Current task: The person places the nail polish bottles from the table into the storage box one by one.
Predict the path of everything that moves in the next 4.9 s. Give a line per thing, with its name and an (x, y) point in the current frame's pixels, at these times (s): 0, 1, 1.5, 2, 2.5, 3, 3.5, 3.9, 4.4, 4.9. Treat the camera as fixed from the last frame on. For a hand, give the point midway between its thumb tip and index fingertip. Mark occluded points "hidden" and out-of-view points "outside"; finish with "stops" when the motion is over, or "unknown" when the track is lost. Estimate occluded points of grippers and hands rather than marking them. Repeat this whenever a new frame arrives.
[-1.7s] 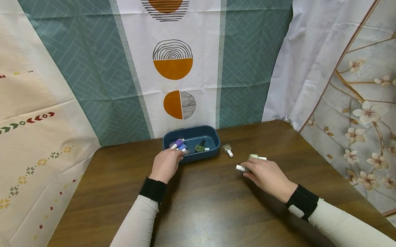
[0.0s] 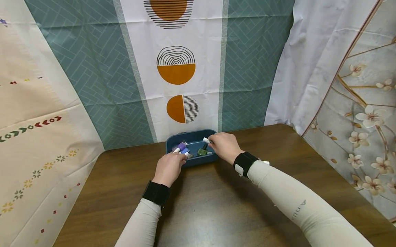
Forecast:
gray nail polish bottle with white cap: (207, 141) (205, 143) (205, 145) (206, 146) (207, 148) (211, 149) stops
right hand: (207, 144) (206, 147) (207, 149) (208, 149) (208, 150) (211, 142) (221, 147) (226, 152) (231, 157) (232, 159)

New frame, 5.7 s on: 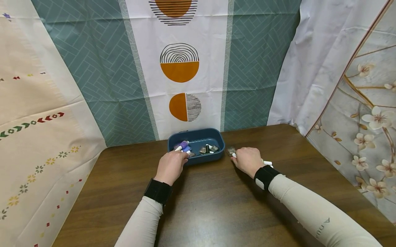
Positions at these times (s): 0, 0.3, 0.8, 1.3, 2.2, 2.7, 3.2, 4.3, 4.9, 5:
brown glitter nail polish bottle: (232, 152) (233, 152) (232, 152) (233, 152) (230, 142) (219, 139) (209, 140) (201, 148) (199, 150) (197, 151)
right hand: (235, 160) (237, 159) (238, 159) (239, 158) (237, 149) (226, 146) (216, 146) (206, 152) stops

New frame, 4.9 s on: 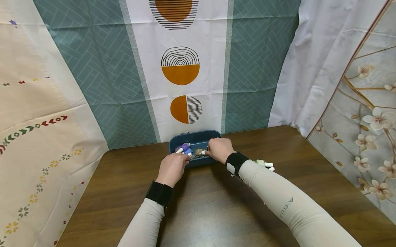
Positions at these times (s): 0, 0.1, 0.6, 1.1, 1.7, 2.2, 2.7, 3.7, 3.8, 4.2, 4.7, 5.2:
pale green nail polish bottle: (262, 163) (262, 163) (262, 163) (262, 163) (262, 163) (262, 163) (262, 163) (261, 161) (261, 161) (261, 162) (260, 156) (252, 153)
right hand: (207, 156) (206, 155) (208, 148) (218, 148) (233, 150) (244, 151) (256, 153) (257, 165) (257, 165) (257, 164) (255, 158) (247, 154)

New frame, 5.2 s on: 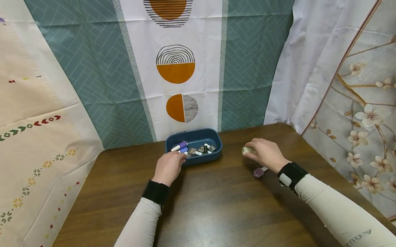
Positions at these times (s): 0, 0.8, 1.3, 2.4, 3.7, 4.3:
pale green nail polish bottle: (247, 150) (226, 145) (212, 144) (200, 146) (197, 150) (197, 153)
right hand: (243, 152) (222, 147) (208, 146) (195, 149) (192, 152) (194, 145)

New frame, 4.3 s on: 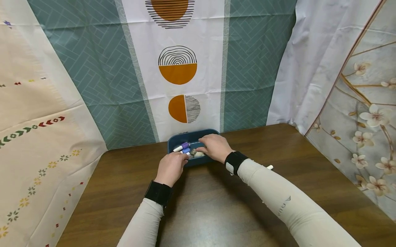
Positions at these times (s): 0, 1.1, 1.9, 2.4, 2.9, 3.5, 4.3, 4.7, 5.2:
mauve nail polish bottle: (269, 168) (269, 168) (269, 168) (269, 168) (269, 168) (262, 172) (261, 173) (260, 172) (254, 169)
right hand: (196, 146) (216, 149) (239, 154) (247, 164) (254, 173) (258, 175) (259, 176) (258, 176) (253, 172)

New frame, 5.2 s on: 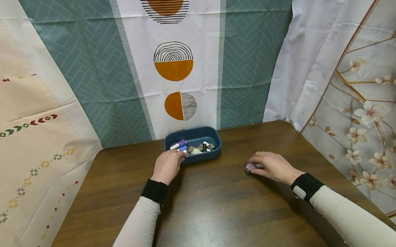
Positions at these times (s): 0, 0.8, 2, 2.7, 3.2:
mauve nail polish bottle: (251, 167) (231, 152) (207, 143) (201, 144) (201, 146)
right hand: (249, 169) (230, 155) (207, 145) (201, 146) (201, 147)

